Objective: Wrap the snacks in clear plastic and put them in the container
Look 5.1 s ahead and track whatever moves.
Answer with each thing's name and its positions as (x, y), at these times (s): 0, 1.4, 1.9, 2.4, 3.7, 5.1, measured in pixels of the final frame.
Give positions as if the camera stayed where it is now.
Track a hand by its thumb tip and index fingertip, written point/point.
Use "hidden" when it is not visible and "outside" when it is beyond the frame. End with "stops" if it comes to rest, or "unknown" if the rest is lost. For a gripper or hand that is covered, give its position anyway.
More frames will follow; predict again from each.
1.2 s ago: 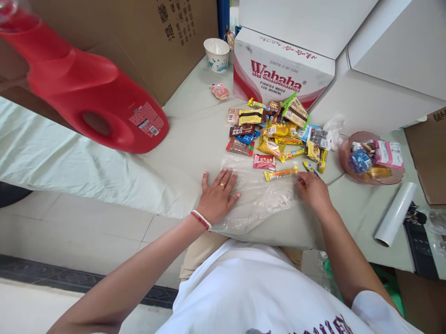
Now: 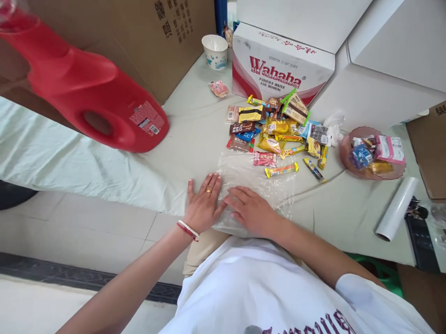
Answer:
green-edged cracker packet: (296, 108) (291, 101) (303, 127) (251, 203) stops
green-edged cracker packet: hidden hidden (274, 159) (260, 172) (287, 225) (272, 196)
left hand: (226, 199)/(224, 177) (229, 197)/(232, 179) (229, 197)/(231, 179) (230, 198)/(227, 175) (228, 216)/(228, 191) (222, 215)/(223, 193)
right hand: (235, 212)/(225, 198) (291, 112)/(301, 102) (309, 126)/(305, 125) (261, 181)/(252, 175) (282, 236)/(278, 216) (275, 210)/(270, 195)

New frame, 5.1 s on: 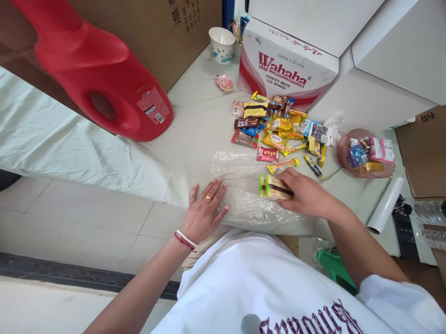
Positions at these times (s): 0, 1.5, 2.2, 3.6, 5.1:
clear plastic sheet: (251, 190) (249, 184) (249, 177) (245, 189) (232, 176)
green-edged cracker packet: (270, 192) (270, 192) (256, 188) (249, 191) (231, 177)
green-edged cracker packet: (277, 187) (253, 187) (256, 185) (248, 186) (231, 175)
left hand: (227, 205)/(228, 184) (214, 193)/(216, 198) (248, 198)/(257, 188) (225, 187)/(220, 190) (237, 191)/(244, 174)
right hand: (281, 201)/(276, 187) (283, 194)/(280, 196) (256, 153)/(259, 155) (253, 206)/(242, 196) (241, 169)/(236, 172)

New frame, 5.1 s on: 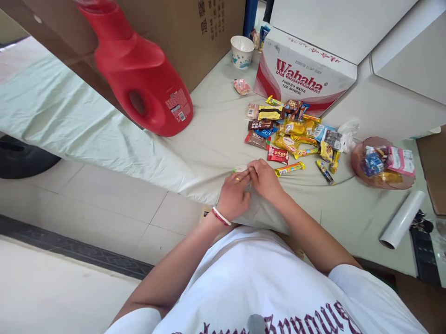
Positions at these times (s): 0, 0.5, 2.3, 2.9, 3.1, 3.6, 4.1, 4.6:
clear plastic sheet: (243, 174) (244, 174) hidden (373, 143) (376, 147) stops
green-edged cracker packet: (242, 174) (244, 175) hidden (373, 145) (376, 149) stops
green-edged cracker packet: (242, 173) (244, 173) hidden (373, 142) (376, 147) stops
clear plastic sheet: (349, 130) (349, 130) (349, 130) (349, 130) (349, 130) (351, 127) (373, 117) (289, 183)
left hand: (247, 188)/(255, 173) (247, 175)/(239, 169) (231, 185)/(233, 183) (230, 184)/(234, 181) (230, 184)/(234, 182) (230, 184)/(234, 183) (231, 187)/(237, 185) (272, 175)/(270, 184)

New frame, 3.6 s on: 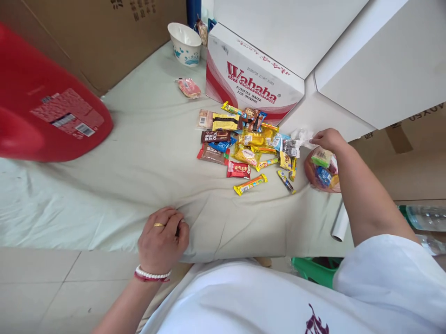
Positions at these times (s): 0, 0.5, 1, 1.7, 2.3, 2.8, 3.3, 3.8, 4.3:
clear plastic sheet: (304, 138) (323, 141) (250, 216) (237, 228) (234, 225) (230, 212) (221, 219) (233, 215) (234, 217)
left hand: (180, 220)/(186, 217) (180, 227)/(187, 224) (231, 206)/(230, 213) (234, 222)/(228, 224) (220, 224)/(217, 228) (205, 225)/(210, 217) (220, 226)/(223, 216) (208, 217)/(204, 219) (198, 218)/(201, 226)
right hand: (310, 143)/(313, 143) (322, 144)/(321, 143) (254, 218)/(248, 219) (248, 228)/(235, 227) (246, 217)/(243, 219) (254, 216)/(252, 213) (236, 222)/(239, 209) (267, 209)/(270, 207) (227, 221)/(222, 222)

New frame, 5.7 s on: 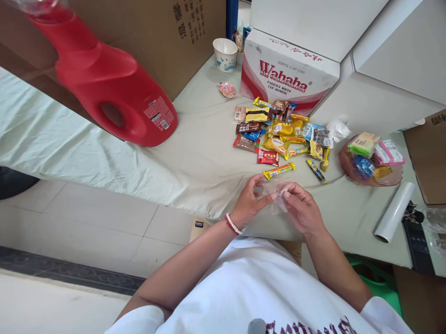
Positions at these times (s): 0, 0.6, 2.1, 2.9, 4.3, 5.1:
clear plastic sheet: (277, 197) (303, 196) (283, 192) (273, 196) (253, 201) (244, 194)
left hand: (277, 195)/(268, 178) (279, 200)/(279, 192) (271, 203)/(268, 214) (246, 197)/(244, 201) (223, 184)/(222, 189) (215, 182)/(210, 186)
right hand: (284, 192)/(282, 193) (306, 183)/(301, 179) (284, 190)/(288, 202) (293, 204)/(293, 211) (289, 194)/(285, 189) (278, 162)/(282, 169)

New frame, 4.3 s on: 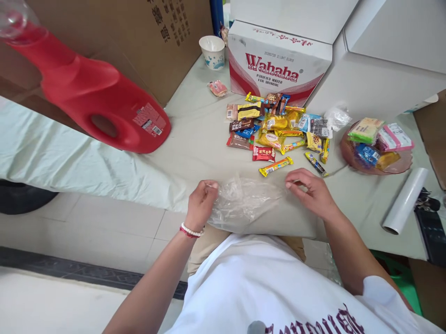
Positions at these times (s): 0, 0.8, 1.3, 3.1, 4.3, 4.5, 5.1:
clear plastic sheet: (247, 199) (239, 194) stops
yellow snack packets: (270, 141) (270, 141) (270, 141) hidden (254, 193) (251, 182) (239, 193)
left hand: (216, 185)/(217, 189) (207, 183)/(205, 188) (197, 181)/(197, 183) (223, 196)/(225, 180) (229, 200)/(223, 176) (227, 200)/(223, 176) (207, 222)/(221, 206)
right hand: (283, 190)/(280, 186) (272, 158)/(277, 165) (275, 162)/(276, 163) unknown

